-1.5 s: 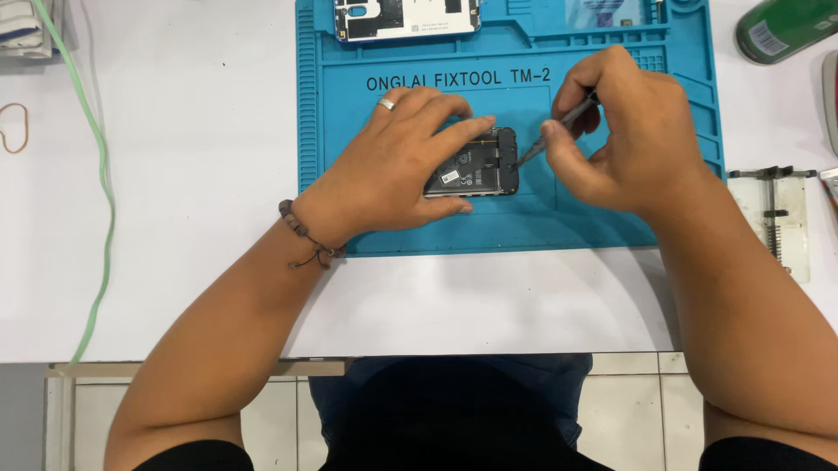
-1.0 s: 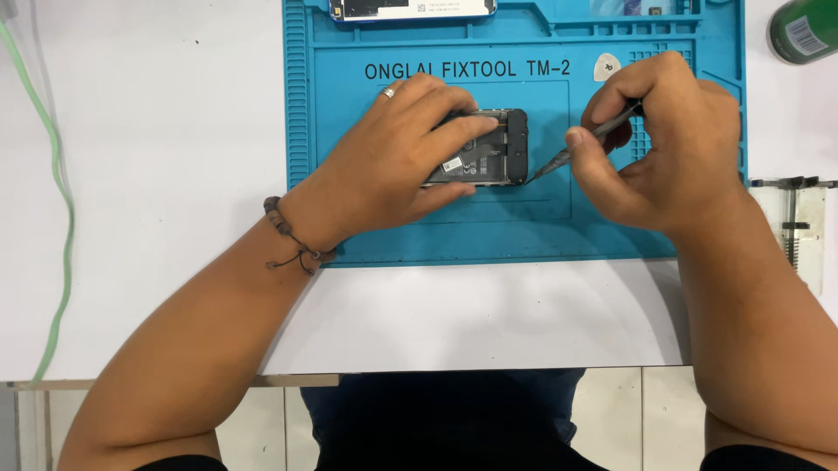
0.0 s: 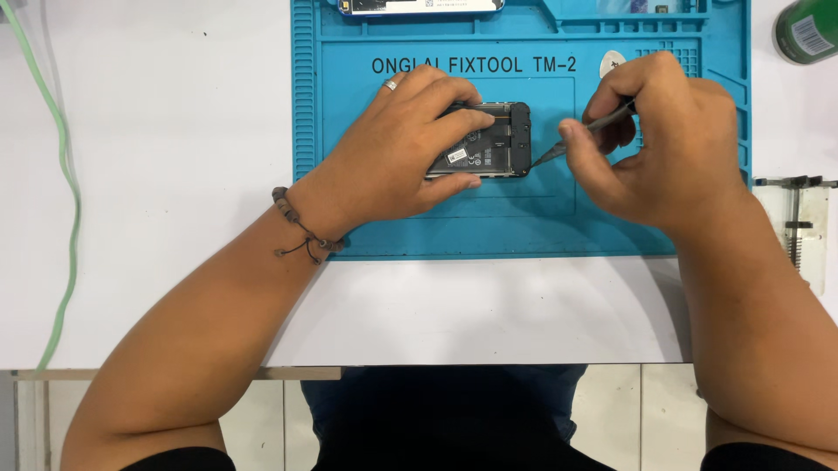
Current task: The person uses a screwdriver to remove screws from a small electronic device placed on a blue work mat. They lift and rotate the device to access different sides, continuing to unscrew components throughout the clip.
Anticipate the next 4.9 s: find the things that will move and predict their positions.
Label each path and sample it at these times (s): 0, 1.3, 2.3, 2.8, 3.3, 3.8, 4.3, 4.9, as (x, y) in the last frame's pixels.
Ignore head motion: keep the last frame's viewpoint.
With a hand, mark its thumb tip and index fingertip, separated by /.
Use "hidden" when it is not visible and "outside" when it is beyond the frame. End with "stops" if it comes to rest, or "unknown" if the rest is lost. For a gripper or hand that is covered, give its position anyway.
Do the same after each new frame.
left hand: (477, 185)/(488, 122) (466, 168)/(517, 172) (465, 172)/(515, 175) (463, 169)/(516, 175) (464, 175)/(521, 175) (469, 176)/(524, 174) stops
right hand: (570, 121)/(608, 103) (560, 136)/(608, 108) (584, 151)/(603, 107) (571, 141)/(601, 99) (559, 131)/(612, 99) (549, 147)/(603, 95) (581, 151)/(597, 104) (587, 151)/(599, 103)

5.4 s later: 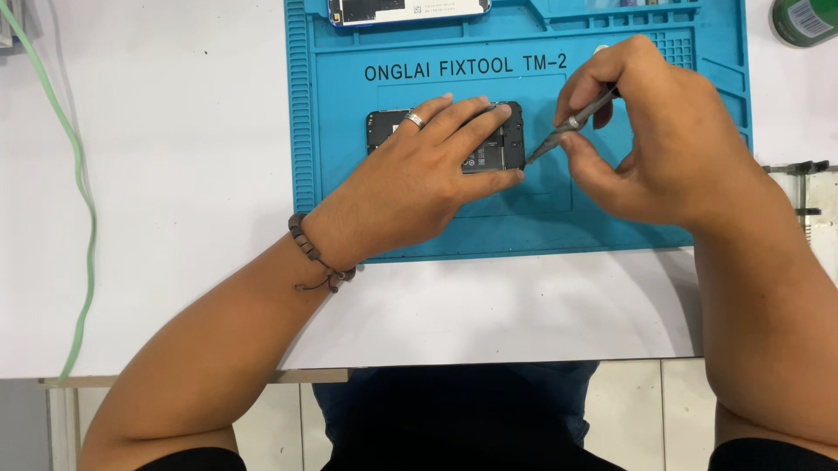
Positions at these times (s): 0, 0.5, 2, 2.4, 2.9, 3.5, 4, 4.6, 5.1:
gray precision screwdriver: (577, 120) (577, 120) (578, 120) (574, 122) (575, 122) (579, 119) (596, 100) (603, 85) (582, 109)
left hand: (463, 171)/(516, 173) (464, 173)/(518, 172) (466, 174)/(515, 171) (462, 171)/(515, 173) (462, 172)/(515, 171) (459, 171)/(513, 173) (505, 187)/(505, 144) (426, 3)/(410, 15) (478, 172)/(482, 116)
right hand: (568, 140)/(581, 100) (559, 134)/(587, 98) (538, 138)/(594, 92) (576, 147)/(582, 97) (580, 143)/(582, 99) (563, 140)/(589, 93) (579, 105)/(632, 68) (580, 89)/(628, 63) (564, 121)/(591, 83)

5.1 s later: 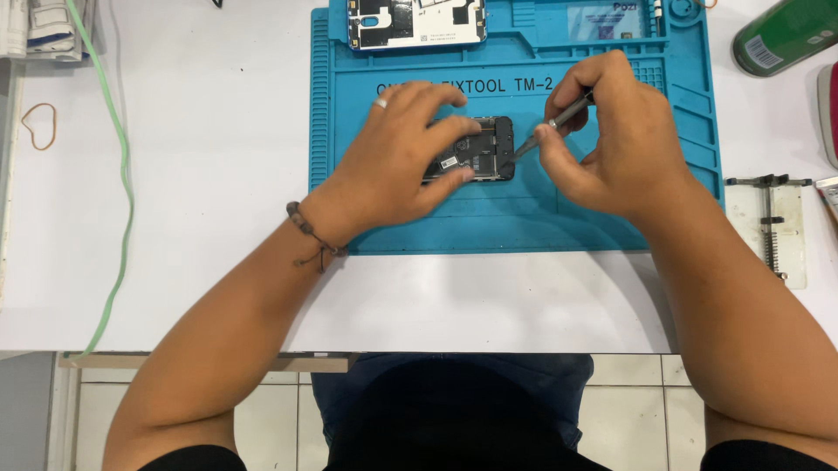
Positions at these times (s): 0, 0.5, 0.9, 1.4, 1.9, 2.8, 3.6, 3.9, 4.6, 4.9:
gray precision screwdriver: (559, 120) (551, 132) (550, 138) (548, 133) (541, 135) (551, 130) (549, 132) (542, 133) (543, 131) (550, 133)
left hand: (471, 174)/(475, 126) (461, 174)/(479, 159) (457, 171)/(483, 176) (455, 175)/(489, 176) (453, 173)/(489, 177) (450, 177)/(490, 177) stops
right hand: (544, 131)/(565, 99) (540, 136)/(562, 106) (514, 146)/(559, 120) (512, 158)/(559, 110) (542, 155)/(546, 119) (514, 146)/(564, 110) (534, 144)/(560, 112) (547, 155)/(549, 117) (533, 156)/(547, 116) (533, 142)/(561, 114)

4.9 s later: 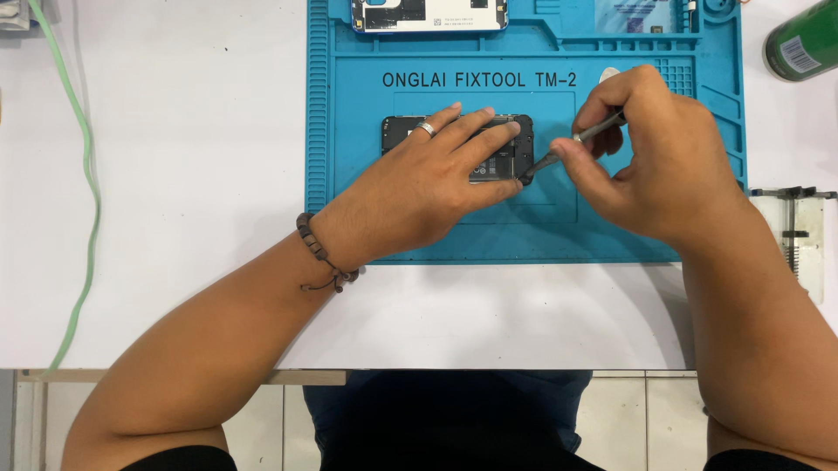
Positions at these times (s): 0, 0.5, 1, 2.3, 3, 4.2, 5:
right hand: (560, 145)/(596, 117) (546, 147)/(602, 115) (560, 160)/(587, 118) (545, 150)/(601, 113) (554, 144)/(599, 116) (560, 148)/(595, 114) (549, 158)/(593, 113)

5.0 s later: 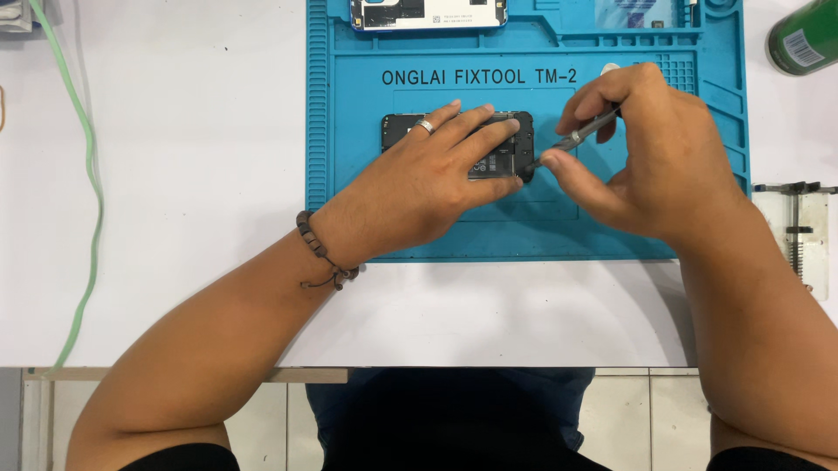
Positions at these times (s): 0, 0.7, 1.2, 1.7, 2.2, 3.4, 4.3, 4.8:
gray precision screwdriver: (579, 135) (607, 123) (641, 82) (626, 122) hidden (517, 106) stops
small black plastic speaker cover: (525, 147) (525, 147) (525, 147) (525, 147) (516, 161) (513, 179) (523, 183) (534, 178)
left hand: (465, 183)/(515, 181) (508, 186)/(508, 145) (434, 22)/(417, 27) (482, 191)/(484, 90) (465, 196)/(472, 120) (449, 195)/(479, 109) (453, 196)/(469, 133) (452, 196)/(469, 115)
right hand: (548, 156)/(592, 110) (588, 125)/(644, 96) (610, 73)/(662, 70) (587, 108)/(589, 80) (511, 205)/(508, 136) (508, 217)/(512, 158) (513, 215)/(527, 163) (551, 192)/(542, 163)

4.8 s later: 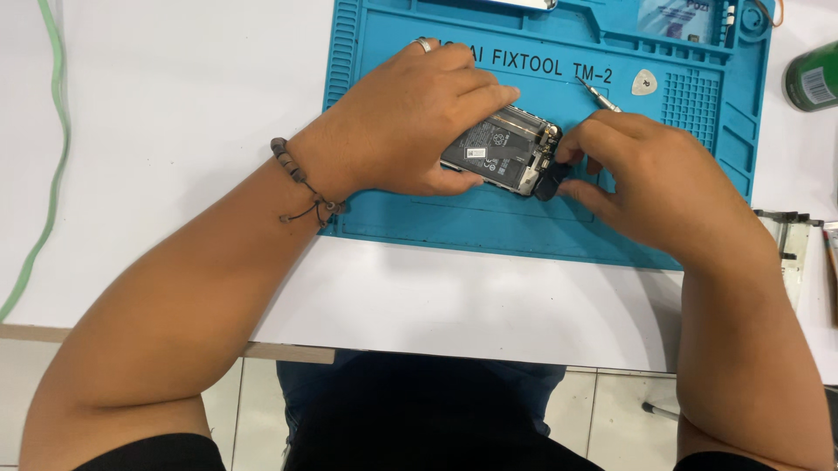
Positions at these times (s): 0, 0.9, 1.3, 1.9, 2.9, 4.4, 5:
opened black smartphone: (481, 139) (514, 137) (551, 98) (537, 108) (528, 110) stops
left hand: (476, 183)/(511, 99) (526, 182)/(549, 74) (546, 149)/outside (532, 150)/(550, 0) (522, 149)/(542, 17) stops
right hand: (574, 191)/(571, 161) (525, 184)/(564, 86) (563, 179)/(569, 90) (544, 180)/(548, 107) (538, 175)/(535, 109) stops

